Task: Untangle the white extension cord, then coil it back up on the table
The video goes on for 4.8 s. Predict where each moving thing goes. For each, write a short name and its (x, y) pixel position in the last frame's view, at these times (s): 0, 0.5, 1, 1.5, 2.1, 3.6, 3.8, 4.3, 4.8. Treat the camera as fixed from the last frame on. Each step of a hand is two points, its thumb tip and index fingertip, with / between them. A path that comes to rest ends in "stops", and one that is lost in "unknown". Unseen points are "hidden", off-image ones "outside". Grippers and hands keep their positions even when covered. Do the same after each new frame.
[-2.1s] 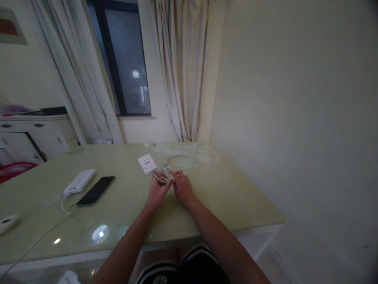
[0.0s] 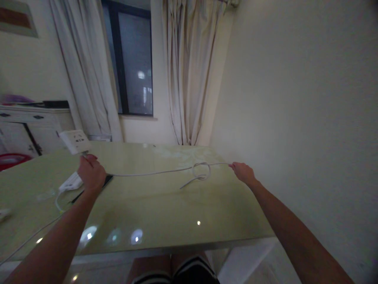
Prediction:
white extension cord: (165, 171) (173, 158) (166, 169) (168, 173) (171, 172) (172, 173) (175, 173) stops
left hand: (91, 157)/(97, 159) (164, 164)/(166, 165) (169, 175)/(171, 174) (172, 181)/(176, 173) (173, 185)/(179, 177) (177, 177)/(179, 178) (179, 179)/(180, 182) (175, 181)/(170, 179) (161, 172)/(156, 172)
right hand: (229, 164)/(232, 169) (182, 165)/(180, 172) (170, 187)/(169, 189) (175, 182)/(175, 185) (174, 182)/(174, 187) (179, 179)/(181, 179) (180, 179)/(178, 176) (184, 175)/(180, 167) (182, 175)/(177, 169)

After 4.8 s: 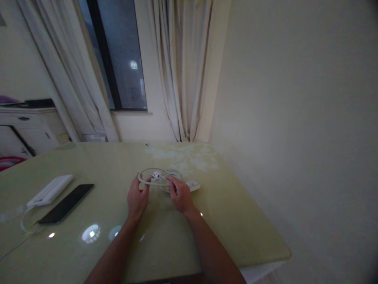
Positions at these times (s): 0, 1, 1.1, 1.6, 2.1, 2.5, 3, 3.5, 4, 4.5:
white extension cord: (166, 180) (166, 182) (165, 183) (162, 181) (161, 182) (162, 182) (165, 184) (165, 185) (151, 187) (164, 186)
left hand: (147, 180)/(143, 179) (161, 193)/(163, 194) (159, 192)/(163, 191) (155, 190)/(160, 187) (164, 190)/(168, 187) (159, 187)/(161, 188) (159, 191)/(155, 201) (151, 191)/(147, 200) (131, 189)/(131, 193) (148, 180)/(151, 174)
right hand: (170, 184)/(165, 176) (162, 188)/(163, 185) (162, 187)/(162, 185) (162, 187)/(162, 192) (166, 186)/(168, 191) (166, 188)/(171, 188) (178, 189)/(175, 185) (180, 183)/(178, 183) (194, 176)/(188, 171) (193, 182)/(188, 184)

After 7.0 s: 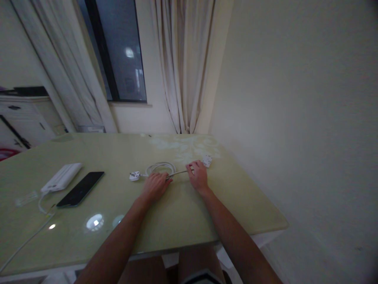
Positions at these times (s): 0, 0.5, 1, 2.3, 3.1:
white extension cord: (167, 171) (168, 171) (173, 172) (175, 175) (173, 170)
left hand: (171, 180)/(168, 179) (158, 172)/(160, 173) (163, 177)/(161, 177) (174, 187)/(170, 186) (168, 177)/(162, 167)
right hand: (188, 165)/(188, 167) (195, 164)/(197, 157) (181, 170)/(183, 167) (184, 171)/(183, 160) (185, 169)/(185, 161)

